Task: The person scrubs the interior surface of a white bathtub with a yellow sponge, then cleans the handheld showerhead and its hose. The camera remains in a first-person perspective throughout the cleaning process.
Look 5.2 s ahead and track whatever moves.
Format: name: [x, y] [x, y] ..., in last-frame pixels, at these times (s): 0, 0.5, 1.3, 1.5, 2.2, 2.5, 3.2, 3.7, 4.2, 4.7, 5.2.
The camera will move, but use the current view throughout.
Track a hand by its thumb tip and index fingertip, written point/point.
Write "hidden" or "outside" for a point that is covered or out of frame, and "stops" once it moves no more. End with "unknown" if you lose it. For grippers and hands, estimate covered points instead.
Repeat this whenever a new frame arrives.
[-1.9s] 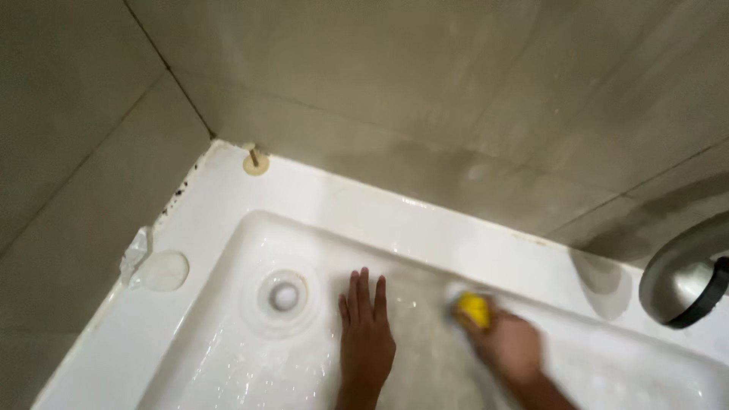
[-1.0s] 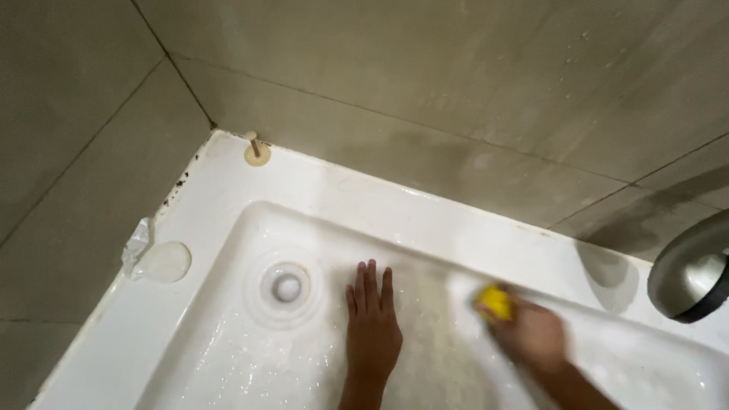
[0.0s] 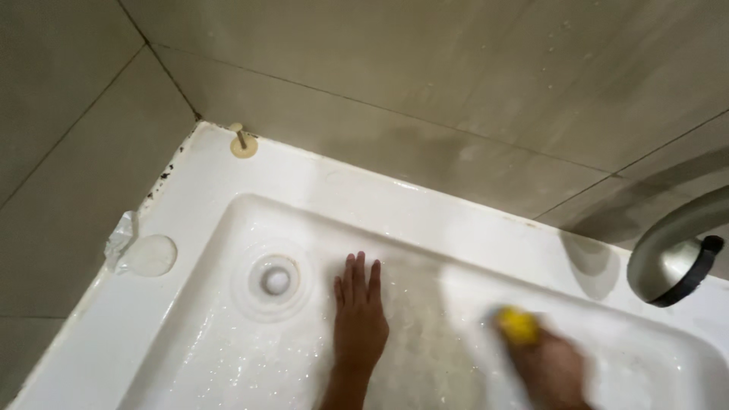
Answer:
yellow and blue scrub sponge: [518, 327] [445, 309] [520, 320] [501, 304] [448, 311] [453, 308] [521, 309] [416, 287] [464, 294] [510, 316] [516, 313]
left hand: [368, 308]/[371, 262] [370, 306]/[373, 264] [370, 308]/[372, 264] [373, 306]/[375, 262] [362, 302]/[361, 264] [368, 299]/[365, 264] [378, 292]/[369, 263] [380, 296]/[373, 264] [379, 294]/[370, 264] stops
right hand: [503, 334]/[527, 343] [437, 321]/[451, 297] [512, 334]/[532, 306] [489, 318]/[505, 289] [435, 323]/[450, 297] [444, 316]/[466, 296] [509, 317]/[533, 307] [407, 299]/[432, 286] [449, 301]/[474, 284] [489, 318]/[516, 301] [494, 312]/[525, 311]

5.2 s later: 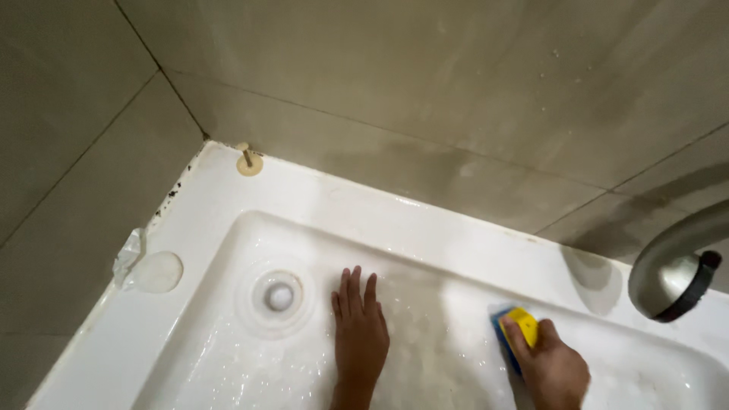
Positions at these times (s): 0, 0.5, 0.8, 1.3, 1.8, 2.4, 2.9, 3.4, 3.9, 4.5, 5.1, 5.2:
yellow and blue scrub sponge: [517, 329] [485, 344] [453, 315] [462, 309] [406, 283] [456, 315] [420, 321] [329, 325] [354, 324] [375, 291] [387, 292] [344, 291]
left hand: [376, 306]/[368, 276] [364, 312]/[362, 277] [355, 317]/[352, 277] [351, 316]/[345, 276] [342, 316]/[333, 277] [303, 322]/[300, 288] [299, 337]/[295, 299] [302, 339]/[290, 305] [298, 334]/[293, 301] [304, 337]/[301, 303] [309, 327]/[304, 302] [310, 325]/[303, 301]
right hand: [495, 328]/[526, 328] [462, 345]/[487, 336] [438, 320]/[462, 319] [446, 308]/[475, 305] [390, 291]/[413, 274] [432, 325]/[468, 312] [403, 332]/[428, 332] [317, 337]/[347, 319] [340, 336]/[371, 313] [358, 301]/[388, 287] [376, 302]/[400, 278] [336, 300]/[366, 277]

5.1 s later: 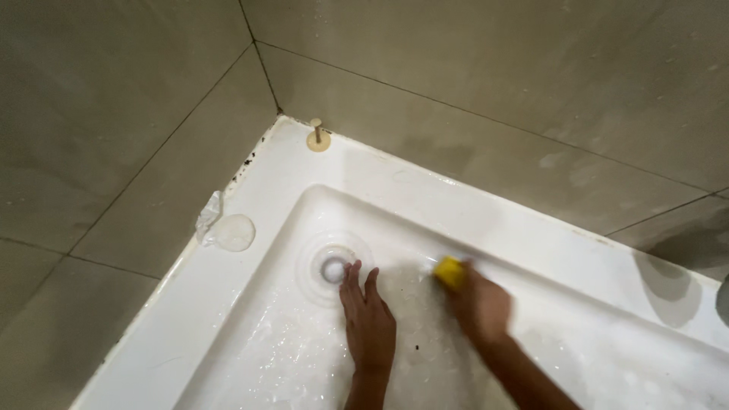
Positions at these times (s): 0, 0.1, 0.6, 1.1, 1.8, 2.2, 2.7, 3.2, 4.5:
yellow and blue scrub sponge: [450, 273] [407, 268] [465, 277] [471, 283] [518, 299] [455, 301] [450, 300] [545, 309] [520, 303]
right hand: [439, 281]/[464, 262] [400, 275]/[429, 257] [450, 283]/[475, 271] [453, 286]/[479, 275] [505, 295]/[528, 291] [444, 308]/[468, 304] [451, 304]/[476, 305] [528, 313]/[561, 314] [511, 317]/[531, 291]

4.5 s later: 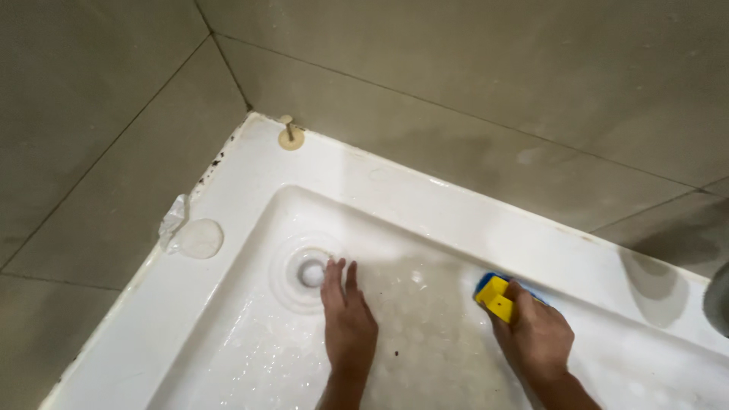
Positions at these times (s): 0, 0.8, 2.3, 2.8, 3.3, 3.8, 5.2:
yellow and blue scrub sponge: [499, 297] [518, 305] [416, 308] [410, 302] [420, 287] [469, 290] [440, 309]
right hand: [489, 312]/[510, 285] [512, 319]/[534, 293] [416, 321]/[436, 306] [418, 315]/[431, 298] [424, 291]/[445, 279] [458, 296]/[487, 288] [438, 315]/[466, 295]

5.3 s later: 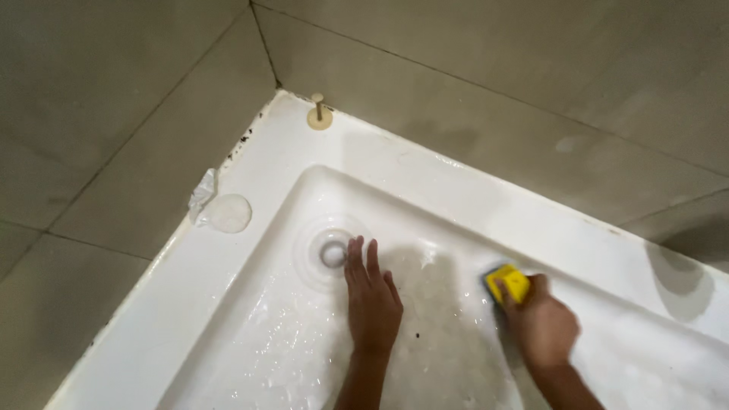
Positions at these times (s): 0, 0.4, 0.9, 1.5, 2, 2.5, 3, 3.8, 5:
yellow and blue scrub sponge: [508, 285] [434, 291] [424, 278] [431, 282] [413, 274] [443, 284] [495, 293] [579, 222] [531, 193]
left hand: [384, 274]/[369, 242] [386, 274]/[373, 241] [386, 273]/[378, 242] [386, 273]/[379, 241] [389, 275]/[380, 243] [385, 274]/[380, 241] [388, 270]/[381, 239] [394, 271]/[384, 240] [402, 267]/[389, 239]
right hand: [497, 286]/[525, 285] [424, 298]/[454, 286] [416, 284]/[445, 273] [421, 288]/[448, 280] [412, 282]/[437, 272] [437, 294]/[461, 273] [487, 307]/[512, 294] [551, 230]/[590, 220] [512, 209]/[526, 204]

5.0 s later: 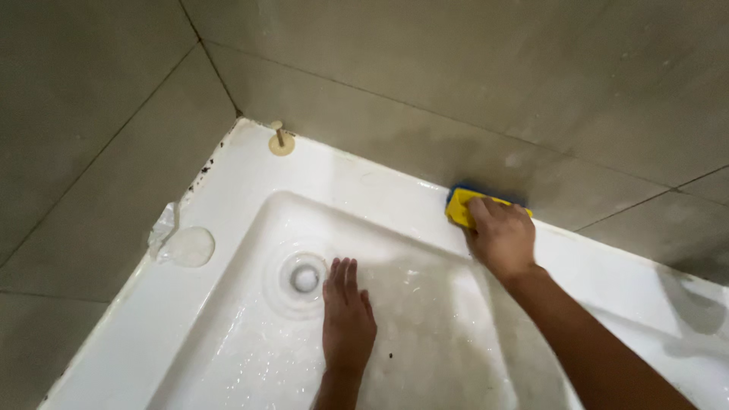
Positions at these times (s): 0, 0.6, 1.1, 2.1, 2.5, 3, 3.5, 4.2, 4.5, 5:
yellow and blue scrub sponge: [483, 206] [523, 226] [518, 221] [406, 250] [499, 288] [509, 302] [449, 283] [522, 308] [503, 314] [532, 322]
left hand: [362, 289]/[347, 262] [360, 289]/[349, 259] [361, 290]/[347, 259] [359, 291]/[346, 259] [358, 288]/[346, 258] [360, 287]/[346, 256] [363, 289]/[349, 258] [361, 286]/[354, 258] [437, 314]/[443, 274] [443, 308]/[466, 265]
right hand: [467, 222]/[478, 217] [514, 237]/[526, 220] [503, 228]/[531, 230] [422, 257]/[428, 243] [484, 298]/[504, 307] [500, 321]/[517, 313] [457, 291]/[459, 277] [513, 326]/[517, 309] [503, 330]/[504, 310] [526, 333]/[525, 317]

